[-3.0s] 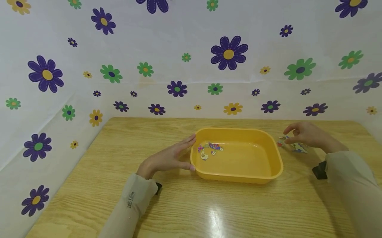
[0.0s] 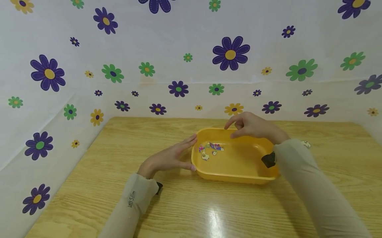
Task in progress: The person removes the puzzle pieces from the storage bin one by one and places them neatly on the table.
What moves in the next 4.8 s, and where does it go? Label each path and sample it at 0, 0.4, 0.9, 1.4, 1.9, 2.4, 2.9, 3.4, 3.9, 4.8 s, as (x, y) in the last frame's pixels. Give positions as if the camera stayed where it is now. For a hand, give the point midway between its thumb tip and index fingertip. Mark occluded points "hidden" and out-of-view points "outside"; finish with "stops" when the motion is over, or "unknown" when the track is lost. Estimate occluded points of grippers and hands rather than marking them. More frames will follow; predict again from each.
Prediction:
right hand: (228, 133) (224, 135) (219, 141) (216, 145) (215, 150) (215, 152) (216, 154) (215, 154) (215, 153) (216, 150)

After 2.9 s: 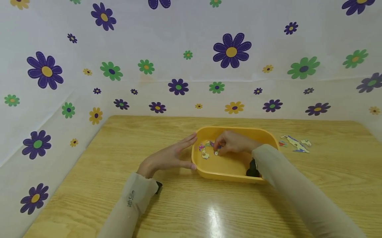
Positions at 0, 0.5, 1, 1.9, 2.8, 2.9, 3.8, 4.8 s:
tiny white puzzle piece: (216, 153) (217, 153) (216, 153) (215, 149) (224, 136) (226, 134) (247, 121) (274, 123)
right hand: (216, 152) (215, 153) (215, 152) (216, 148) (224, 136) (225, 134) (246, 122) (271, 124)

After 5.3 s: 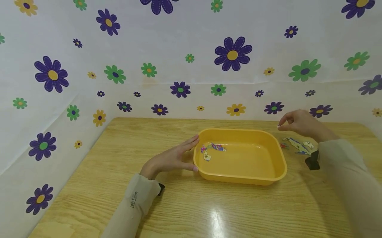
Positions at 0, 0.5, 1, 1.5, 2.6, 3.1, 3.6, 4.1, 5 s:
tiny white puzzle piece: (278, 127) (278, 130) (279, 137) stops
right hand: (276, 128) (277, 130) (280, 127) (272, 121) (245, 121) (235, 125) (228, 133) (225, 138) (220, 146)

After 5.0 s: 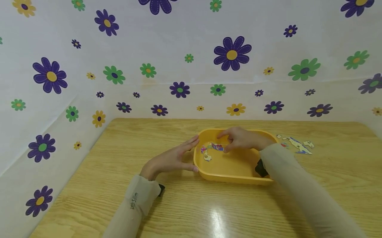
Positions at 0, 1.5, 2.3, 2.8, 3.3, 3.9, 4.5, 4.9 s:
purple and blue puzzle piece: (218, 147) (220, 147) (229, 135) (237, 127) (247, 122) (260, 121) (270, 122) (278, 124)
right hand: (221, 146) (223, 147) (231, 137) (239, 130) (249, 125) (262, 124) (271, 125) (278, 127)

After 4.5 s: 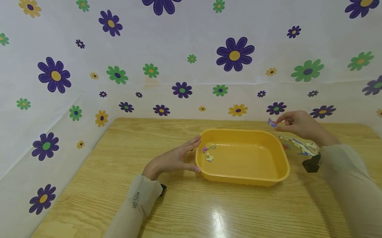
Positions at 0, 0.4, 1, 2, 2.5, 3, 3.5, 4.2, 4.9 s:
purple and blue puzzle piece: (272, 123) (281, 125) (288, 130) (298, 135) stops
right hand: (274, 126) (281, 128) (289, 132) (300, 134) (292, 127) (281, 121) (267, 119) (252, 119) (237, 122)

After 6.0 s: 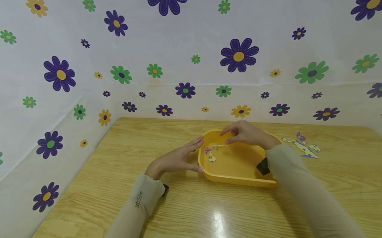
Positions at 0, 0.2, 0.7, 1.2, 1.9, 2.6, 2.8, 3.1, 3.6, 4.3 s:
small green puzzle piece: (215, 147) (215, 147) (215, 147) (215, 147) (217, 150) (216, 143) (218, 142) (224, 135) (239, 125) (258, 122)
right hand: (223, 139) (222, 141) (218, 146) (216, 148) (217, 150) (218, 144) (220, 141) (224, 136) (238, 126) (256, 123)

